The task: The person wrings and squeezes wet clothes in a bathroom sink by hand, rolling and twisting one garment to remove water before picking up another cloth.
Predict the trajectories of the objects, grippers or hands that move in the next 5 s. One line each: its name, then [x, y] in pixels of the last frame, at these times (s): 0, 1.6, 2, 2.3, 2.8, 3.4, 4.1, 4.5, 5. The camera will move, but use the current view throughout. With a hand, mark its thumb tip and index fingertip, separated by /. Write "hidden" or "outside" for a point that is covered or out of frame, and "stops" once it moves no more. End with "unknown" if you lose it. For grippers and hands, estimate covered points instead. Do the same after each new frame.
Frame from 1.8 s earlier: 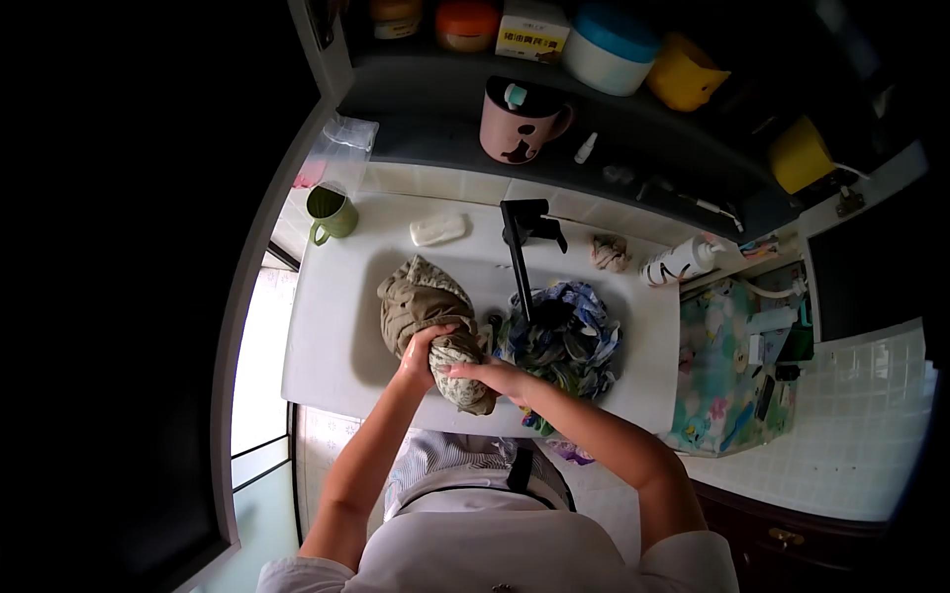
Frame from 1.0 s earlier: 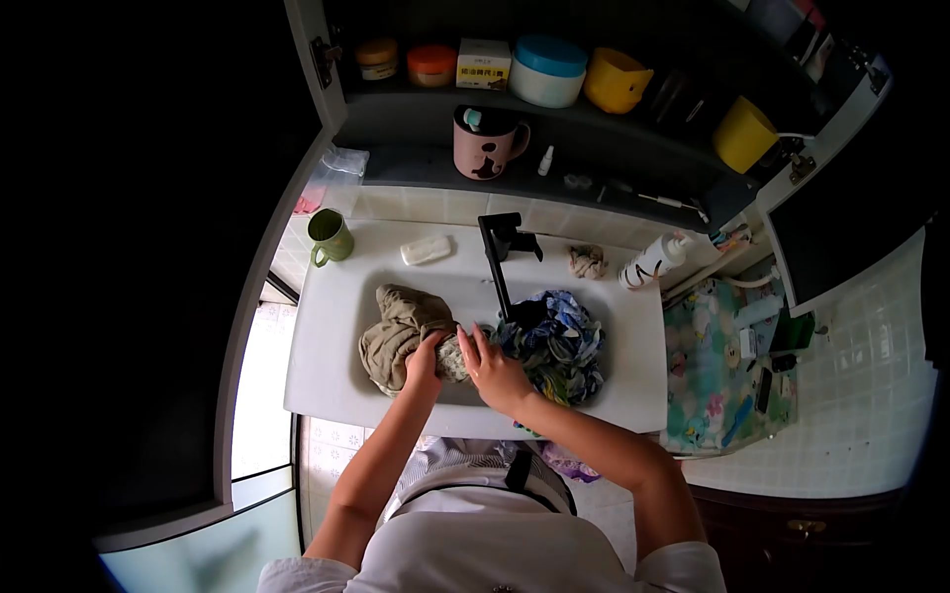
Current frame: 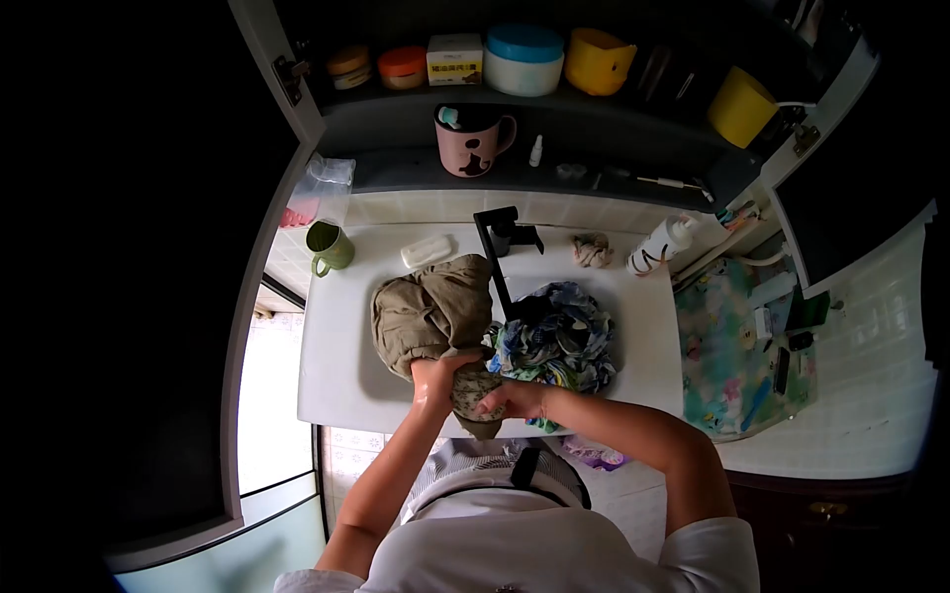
khaki garment with floral lining: [439, 329] [401, 391] [427, 367] [484, 330] [520, 340] [532, 357] [537, 367] [540, 370] [522, 366]
left hand: [474, 357]/[466, 346] [381, 354]/[430, 370] [366, 363]/[385, 341] [386, 354]/[419, 342] [538, 366]/[566, 347] [569, 365]/[580, 352] [590, 343]/[597, 332] [604, 328]/[618, 329] [599, 338]/[589, 338]
right hand: [481, 406]/[464, 403] [444, 368]/[429, 315] [511, 374]/[507, 346] [561, 344]/[565, 315] [591, 365]/[577, 314] [591, 388]/[593, 322] [604, 374]/[604, 321] [641, 377]/[617, 375] [615, 349]/[602, 319]

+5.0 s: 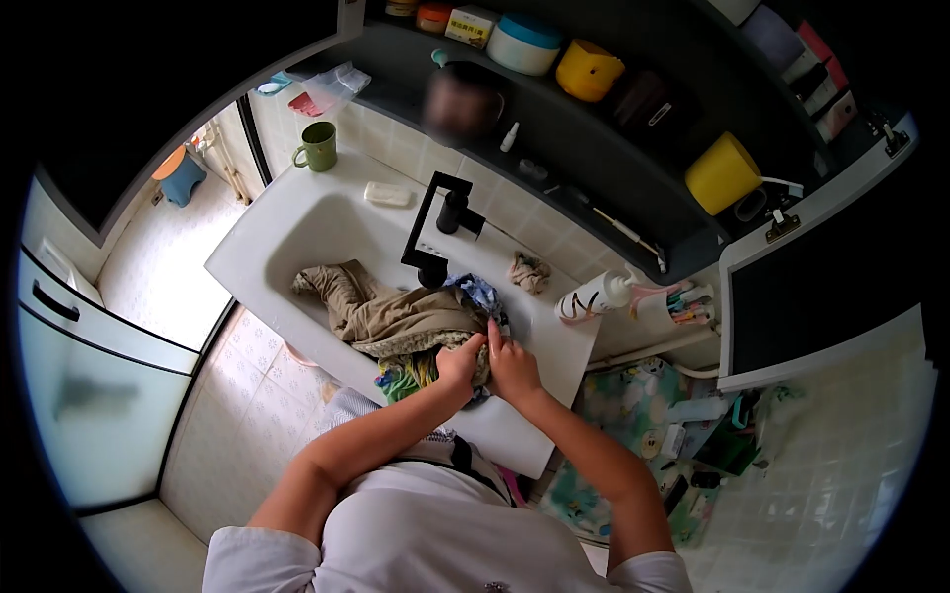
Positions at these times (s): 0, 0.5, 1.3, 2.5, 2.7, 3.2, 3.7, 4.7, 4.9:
khaki garment with floral lining: [398, 320] [409, 308] [408, 318] [410, 318] [407, 316] [417, 307] [429, 299] stops
left hand: [482, 336]/[475, 336] [483, 324]/[469, 322] [471, 327]/[492, 332] [472, 339]/[479, 338] [472, 340]/[478, 339] [475, 349]/[477, 347] [469, 340]/[488, 334] [494, 324]/[505, 336] [494, 322]/[507, 337]
right hand: [494, 359]/[494, 321] [475, 350]/[486, 342] [492, 389]/[481, 372] [497, 359]/[499, 322] [492, 371]/[495, 332] [476, 388]/[484, 391] [473, 370]/[465, 377] [485, 404]/[500, 349] [490, 395]/[464, 364]

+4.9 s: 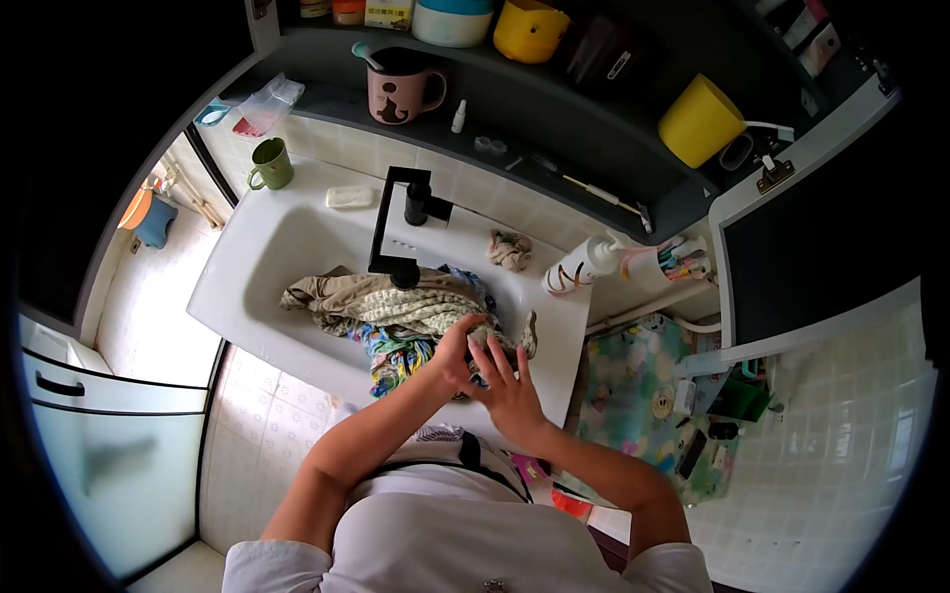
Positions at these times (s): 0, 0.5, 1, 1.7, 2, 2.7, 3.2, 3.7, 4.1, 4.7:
khaki garment with floral lining: [408, 304] [399, 304] [413, 307] [430, 304] [439, 310] [492, 310] [455, 326] [451, 320] [465, 312] [482, 343]
left hand: [477, 313]/[493, 326] [464, 318]/[472, 319] [471, 334]/[455, 323] [459, 341]/[464, 327] [452, 370]/[444, 365] [507, 352]/[510, 299] [460, 344]/[468, 320] [453, 336]/[469, 313] [489, 356]/[464, 273] [468, 333]/[487, 307]
right hand: [485, 390]/[451, 367] [494, 343]/[476, 309] [483, 372]/[486, 370] [468, 392]/[454, 391] [501, 392]/[501, 382] [567, 330]/[548, 338] [490, 362]/[466, 331] [487, 307]/[456, 288] [504, 298]/[482, 256] [493, 362]/[498, 357]

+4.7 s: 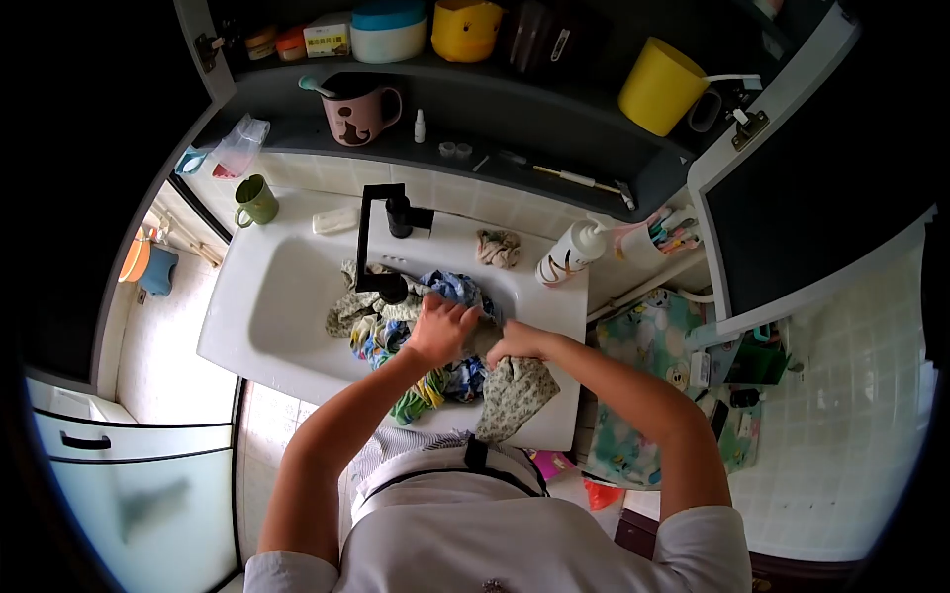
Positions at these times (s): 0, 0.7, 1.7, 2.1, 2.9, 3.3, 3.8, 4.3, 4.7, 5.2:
khaki garment with floral lining: [478, 345] [476, 350] [433, 283] [422, 272] [372, 303] [424, 324] [453, 330] [444, 332] [442, 330] [432, 337]
left hand: [464, 337]/[477, 309] [455, 322]/[466, 302] [389, 348]/[433, 253] [333, 297]/[443, 266] [356, 390]/[396, 328] [410, 391]/[395, 328] [422, 333]/[424, 312] [432, 330]/[420, 312] [431, 335]/[414, 310] [403, 343]/[387, 316]
right hand: [490, 363]/[496, 357] [484, 352]/[488, 339] [438, 291]/[411, 291] [433, 236]/[397, 251] [415, 246]/[421, 221] [475, 304]/[460, 269] [494, 356]/[500, 352] [487, 356]/[466, 373] [476, 351]/[462, 355] [466, 367]/[455, 324]

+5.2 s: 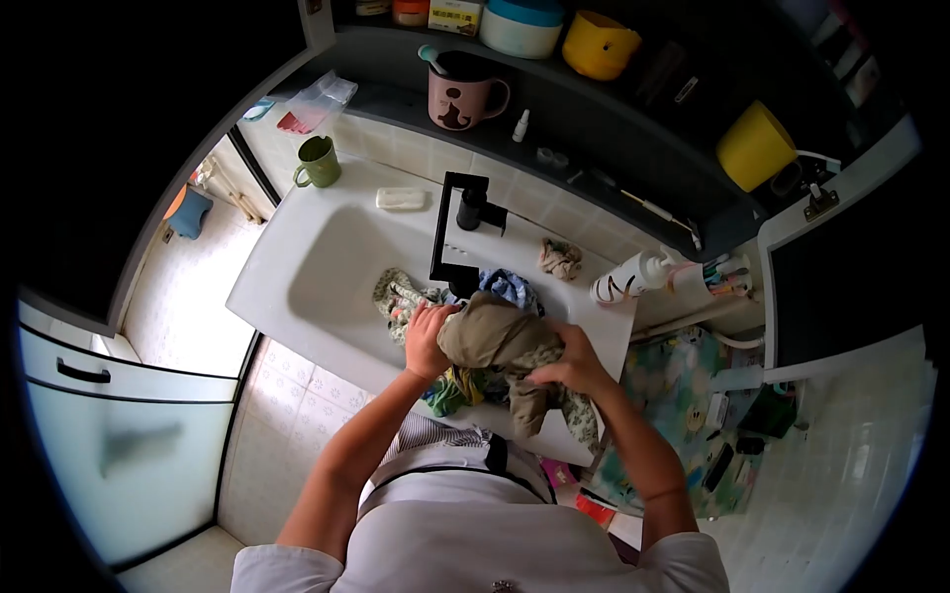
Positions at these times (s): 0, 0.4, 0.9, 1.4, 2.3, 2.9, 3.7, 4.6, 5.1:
khaki garment with floral lining: [497, 338] [502, 303] [497, 317] [480, 341] [507, 372] [507, 371] [487, 347] [472, 336] [491, 343]
left hand: [461, 338]/[451, 308] [447, 323]/[445, 297] [451, 363]/[467, 332] [441, 379]/[457, 352] [486, 336]/[497, 307] [483, 344]/[501, 314] [454, 346]/[460, 307] [435, 366]/[447, 354] [435, 374]/[431, 336]
right hand: [534, 374]/[528, 330] [549, 326]/[581, 281] [477, 323]/[519, 307] [514, 343]/[500, 309] [512, 349]/[515, 326] [512, 362]/[501, 354] [532, 374]/[526, 323] [475, 324]/[467, 296] [485, 328]/[486, 315]

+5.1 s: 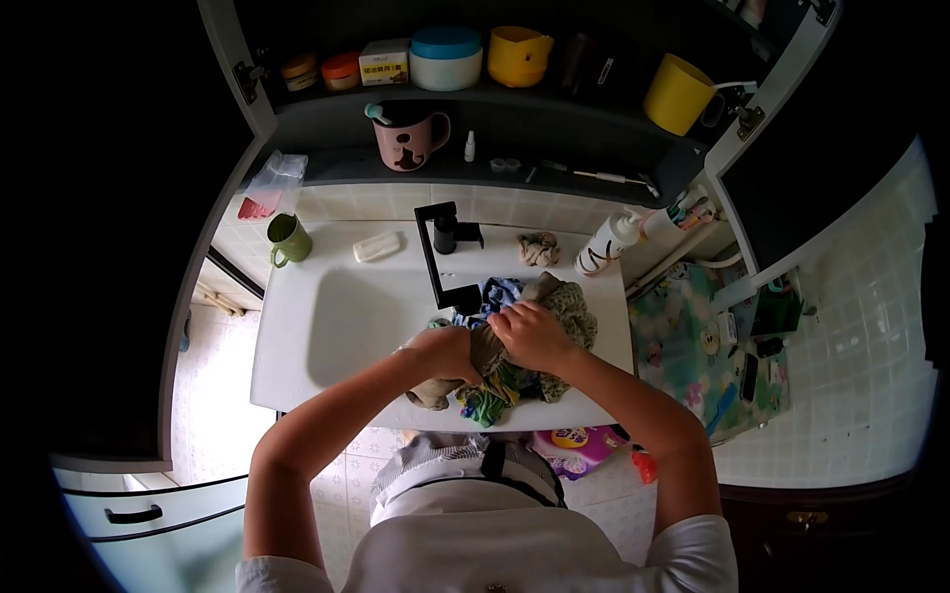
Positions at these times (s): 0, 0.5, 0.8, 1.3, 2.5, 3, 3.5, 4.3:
left hand: [475, 388]/[457, 358] [474, 343]/[468, 328] [469, 346]/[472, 325] [460, 364]/[451, 333] [437, 351]/[436, 336] [424, 382]/[424, 363] [413, 341]/[409, 334] [440, 342]/[446, 332]
right hand: [503, 333]/[499, 322] [487, 345]/[492, 340] [467, 346]/[469, 359] [476, 374]/[470, 365] [443, 360]/[420, 344] [439, 341]/[426, 327] [451, 353]/[444, 333] [454, 371]/[444, 373]

